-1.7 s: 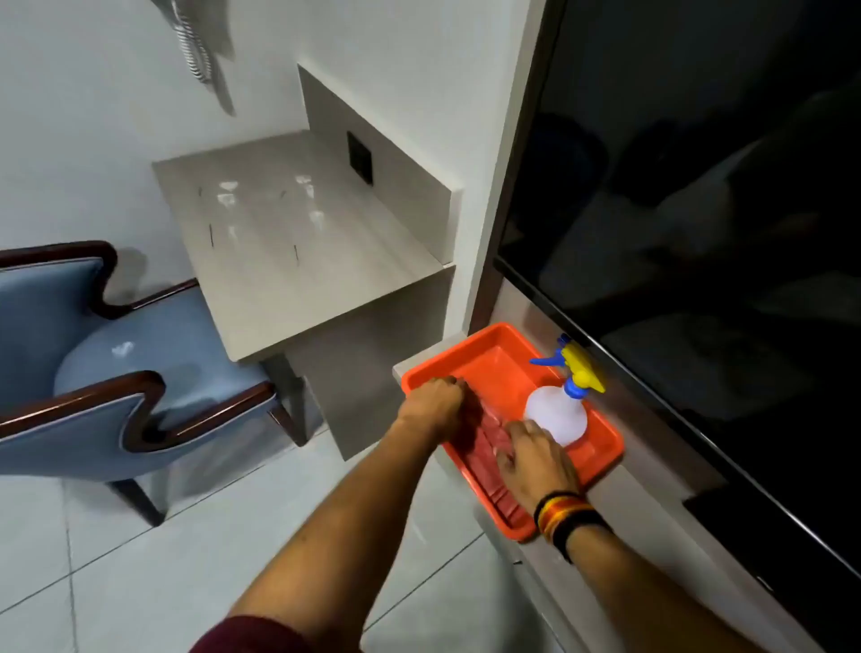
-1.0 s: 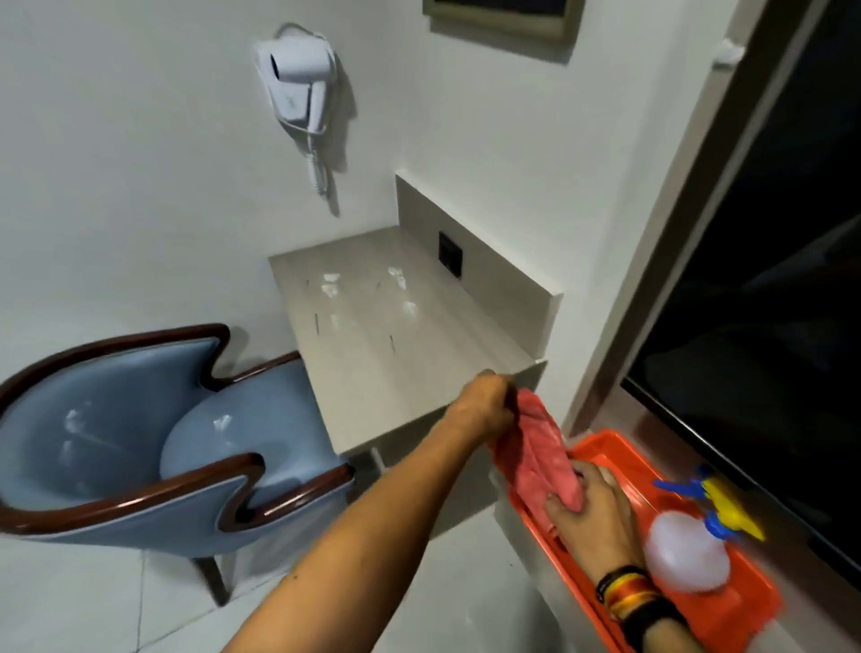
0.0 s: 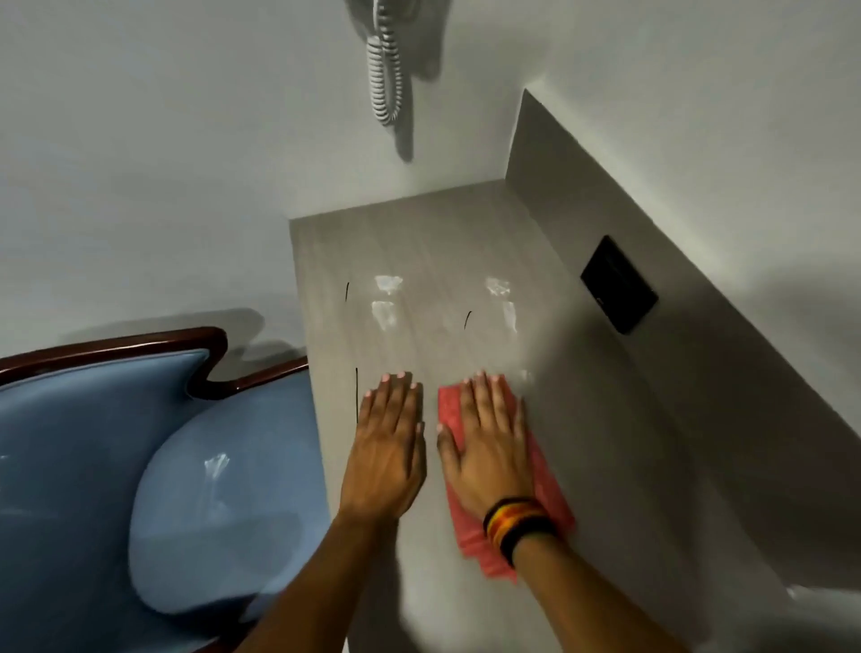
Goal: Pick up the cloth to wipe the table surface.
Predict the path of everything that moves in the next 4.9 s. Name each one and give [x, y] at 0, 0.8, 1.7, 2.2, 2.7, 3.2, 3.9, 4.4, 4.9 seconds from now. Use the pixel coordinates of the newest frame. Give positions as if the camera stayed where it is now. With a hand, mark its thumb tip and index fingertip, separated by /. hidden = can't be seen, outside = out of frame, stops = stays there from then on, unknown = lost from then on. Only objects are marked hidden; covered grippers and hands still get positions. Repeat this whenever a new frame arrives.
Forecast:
red cleaning cloth: [498, 471] [505, 473] [525, 341] [503, 326] [504, 398] [517, 414] [568, 331] [516, 296] [444, 303]
left hand: [416, 425]/[415, 382] [424, 413]/[422, 365] [430, 414]/[424, 367] [428, 420]/[424, 370] [427, 414]/[421, 367] [426, 415]/[424, 368] [433, 415]/[429, 372] [426, 415]/[422, 379] [329, 364]/[307, 329]
right hand: [442, 428]/[466, 384] [462, 429]/[485, 387] [497, 303]/[511, 281] [475, 295]/[481, 272] [469, 363]/[467, 338] [483, 378]/[484, 346] [540, 298]/[550, 278] [491, 269]/[490, 252] [412, 281]/[410, 261]

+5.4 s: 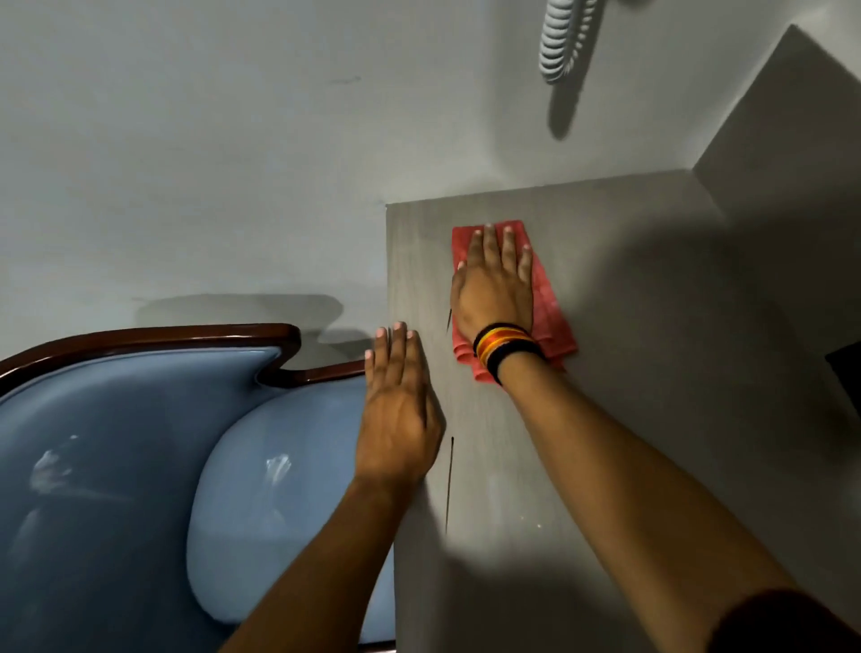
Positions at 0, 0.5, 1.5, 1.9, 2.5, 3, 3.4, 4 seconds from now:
red cleaning cloth: [509, 299] [486, 308] [494, 445] [494, 458] [491, 378] outside [456, 483] [449, 320]
left hand: [418, 383]/[406, 329] [418, 386]/[405, 328] [408, 379]/[399, 328] [411, 383]/[399, 330] [407, 379]/[399, 329] outside/[498, 597] [472, 441]/[462, 379] [469, 294]/[453, 257]
right hand: [464, 271]/[484, 236] [441, 288]/[459, 250] [442, 404]/[465, 357] [447, 411]/[471, 365] [451, 351]/[467, 311] outside/[605, 637] [593, 581]/[624, 533] [581, 564]/[627, 521]

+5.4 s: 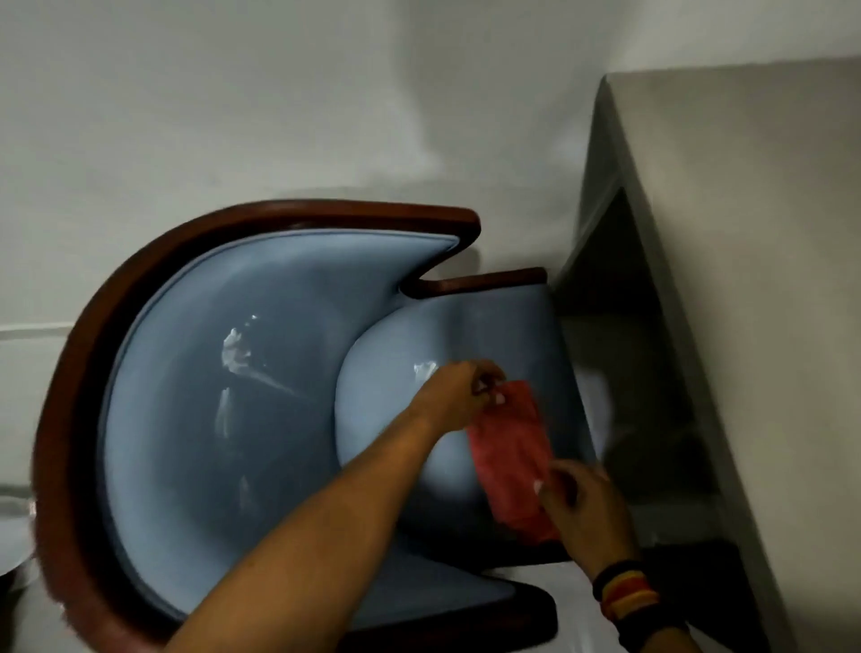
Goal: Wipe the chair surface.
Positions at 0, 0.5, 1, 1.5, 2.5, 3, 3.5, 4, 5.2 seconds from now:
red cleaning cloth: [513, 458] [487, 365] [549, 461] [445, 393] [397, 377] [418, 481] [425, 492] [250, 609] [193, 396]
left hand: [494, 397]/[496, 377] [377, 368]/[372, 341] [373, 368]/[371, 340] [375, 367]/[372, 340] [412, 362]/[396, 334] [425, 453]/[380, 452] [395, 474]/[382, 464] [162, 360]/[193, 313] [179, 341]/[179, 282]
right hand: [534, 484]/[539, 468] [457, 357]/[468, 323] [525, 457]/[527, 416] [419, 400]/[412, 364] [485, 385]/[503, 358] [476, 387]/[496, 362] [444, 509]/[433, 456] [225, 558]/[273, 614] [159, 421]/[195, 371]

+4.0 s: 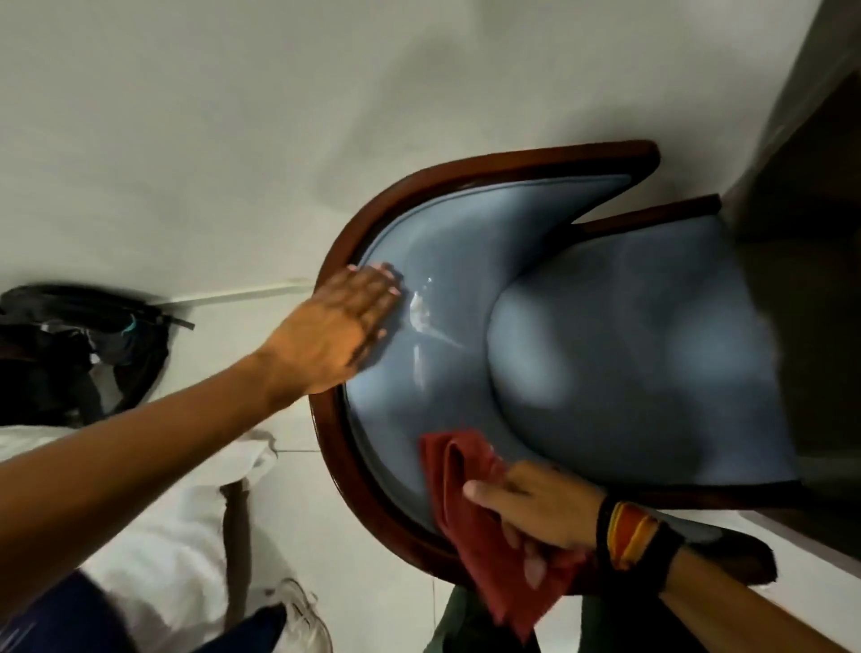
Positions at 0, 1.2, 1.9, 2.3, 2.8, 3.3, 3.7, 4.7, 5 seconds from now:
red cleaning cloth: [492, 528] [401, 354] [468, 419] [448, 301] [538, 475] [424, 478] [428, 256] [449, 373] [484, 419]
left hand: [388, 327]/[396, 283] [386, 308]/[376, 255] [377, 311]/[374, 251] [379, 310]/[374, 247] [373, 317]/[371, 255] [364, 312]/[371, 250] [376, 307]/[376, 259] [369, 305]/[372, 260] [396, 315]/[407, 282]
right hand: [466, 487]/[508, 533] [379, 375]/[398, 333] [455, 407]/[484, 389] [441, 281]/[476, 267] [518, 458]/[530, 453] [400, 487]/[387, 422] [420, 248]/[450, 209] [445, 356]/[453, 342] [505, 386]/[471, 376]

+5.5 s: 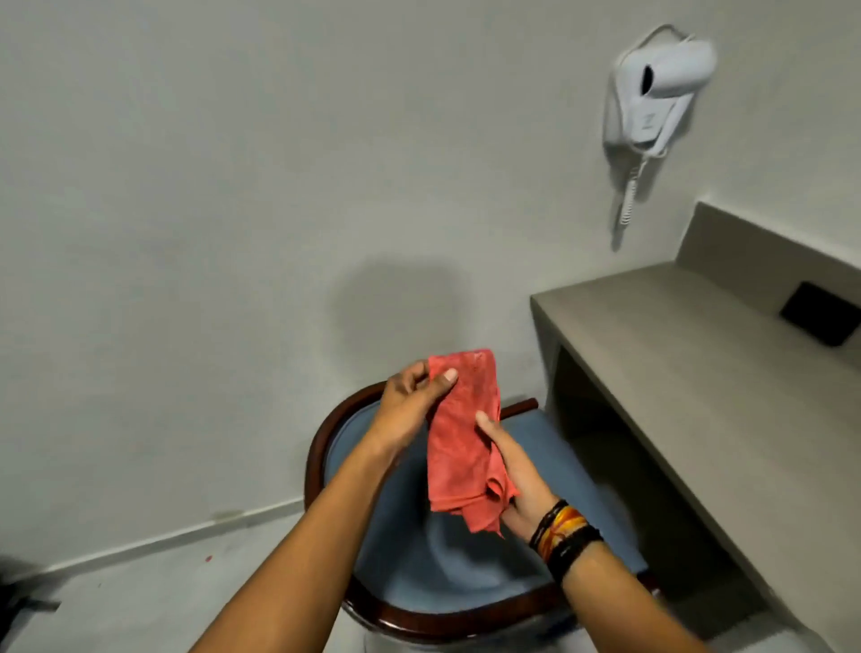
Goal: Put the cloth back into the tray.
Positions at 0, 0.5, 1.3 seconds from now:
red cleaning cloth: [467, 439] [786, 488] outside
left hand: [452, 379]/[456, 375] [731, 400]/[757, 398] outside
right hand: [471, 413]/[450, 414] [820, 517]/[783, 496] outside

